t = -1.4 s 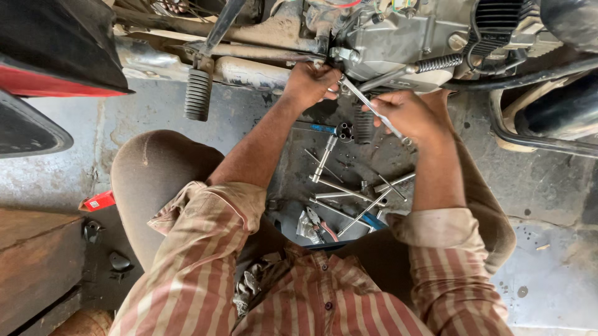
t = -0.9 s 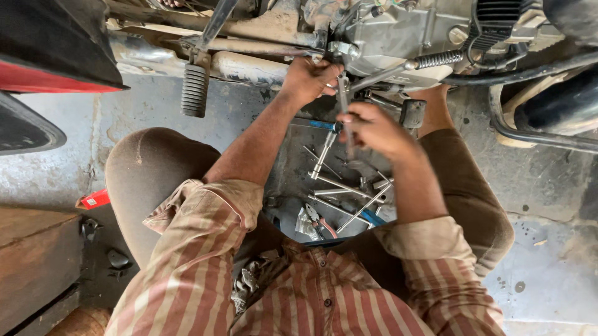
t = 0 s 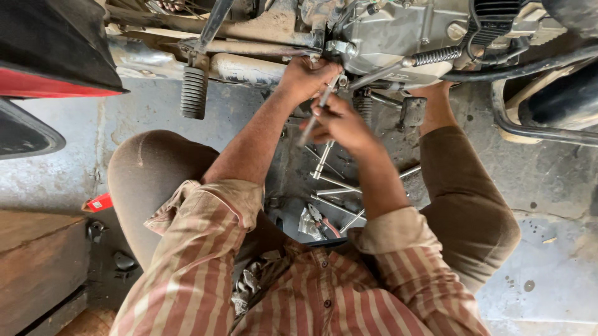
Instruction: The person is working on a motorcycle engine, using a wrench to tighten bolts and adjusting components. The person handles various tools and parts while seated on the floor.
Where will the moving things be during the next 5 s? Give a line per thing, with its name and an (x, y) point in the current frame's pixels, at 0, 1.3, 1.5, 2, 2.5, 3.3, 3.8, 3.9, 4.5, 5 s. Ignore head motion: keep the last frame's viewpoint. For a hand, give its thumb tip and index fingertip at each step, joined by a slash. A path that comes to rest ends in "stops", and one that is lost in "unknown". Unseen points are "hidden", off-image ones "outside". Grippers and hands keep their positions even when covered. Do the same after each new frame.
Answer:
silver combination wrench: (319, 109) (331, 112) (367, 109) (368, 100) (320, 114) (329, 113) (315, 108) (311, 102) (314, 106) (370, 105)
left hand: (338, 70)/(327, 80) (337, 67)/(330, 78) (339, 66)/(336, 73) (342, 68)/(338, 75) (336, 68)/(332, 77) (338, 69)/(336, 75) (333, 68)/(331, 76) (334, 65)/(332, 71) (336, 68)/(330, 75) (336, 65)/(335, 73)
right hand: (314, 110)/(310, 107) (328, 113)/(324, 118) (362, 103)/(357, 112) (370, 98)/(369, 107) (316, 110)/(313, 108) (326, 111)/(321, 108) (312, 107)/(307, 105) (305, 104)/(299, 101) (308, 110)/(305, 108) (362, 97)/(356, 111)

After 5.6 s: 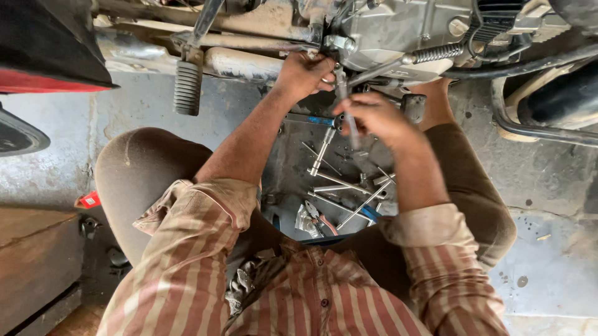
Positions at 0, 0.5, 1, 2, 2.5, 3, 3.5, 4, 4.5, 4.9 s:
silver combination wrench: (348, 110) (308, 99) (364, 113) (366, 108) (335, 110) (366, 106) (310, 95) (310, 108) (365, 107) (363, 108)
right hand: (347, 105)/(339, 113) (311, 94)/(304, 86) (349, 88)/(347, 98) (356, 85)/(351, 97) (332, 87)/(324, 102) (351, 82)/(348, 100) (310, 83)/(300, 90) (317, 89)/(312, 96) (354, 78)/(352, 97) (353, 93)/(351, 106)

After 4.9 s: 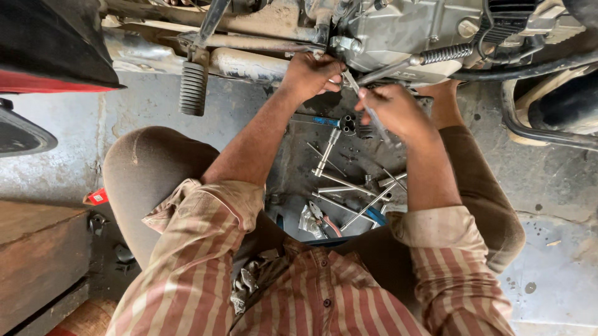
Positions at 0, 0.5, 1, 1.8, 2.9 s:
silver combination wrench: (369, 109) (345, 112) (315, 102) (335, 113) (369, 99)
right hand: (359, 95)/(357, 108) (346, 106)/(340, 116) (311, 100)/(302, 105) (335, 107)/(329, 113) (359, 90)/(361, 110)

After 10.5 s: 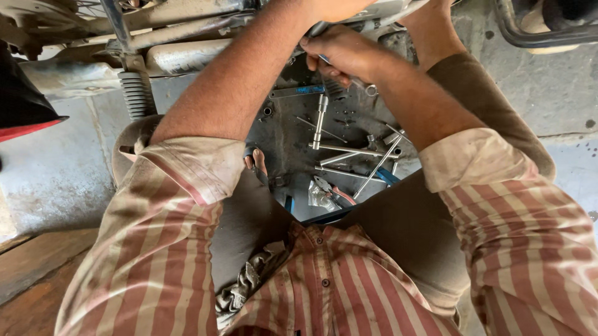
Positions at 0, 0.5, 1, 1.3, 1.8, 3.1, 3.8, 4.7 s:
silver combination wrench: (344, 72) (347, 70) (345, 83) (340, 89) (331, 94) (329, 134) (345, 150) (345, 142)
right hand: (301, 43)/(315, 70) (304, 46)/(325, 66) (307, 47)/(324, 72) (305, 51)/(318, 76) (302, 54)/(311, 80) (327, 139)/(340, 139) (343, 148)/(342, 146) (333, 136)/(330, 126)

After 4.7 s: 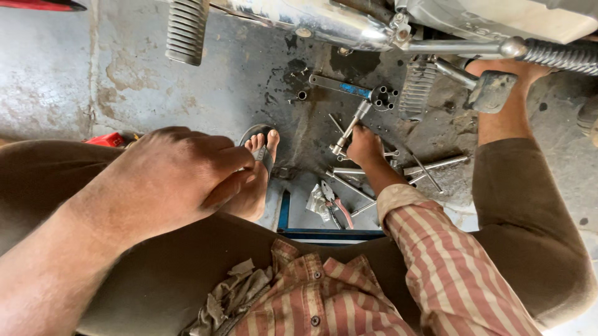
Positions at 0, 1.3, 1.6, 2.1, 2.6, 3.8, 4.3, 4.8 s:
dirty grey rag: (231, 299) (393, 257) (436, 63) hidden hidden hidden hidden hidden
blue metal stool: (332, 235) (392, 258) (426, 267) (383, 244) (385, 232) stops
left hand: (244, 183)/(237, 173) (360, 235)/(371, 230) (432, 79)/(437, 61) outside outside outside outside outside
right hand: (351, 145)/(352, 134) (439, 287)/(434, 280) (473, 284)/(470, 271) (414, 214)/(401, 209) (364, 144)/(362, 136) outside outside outside

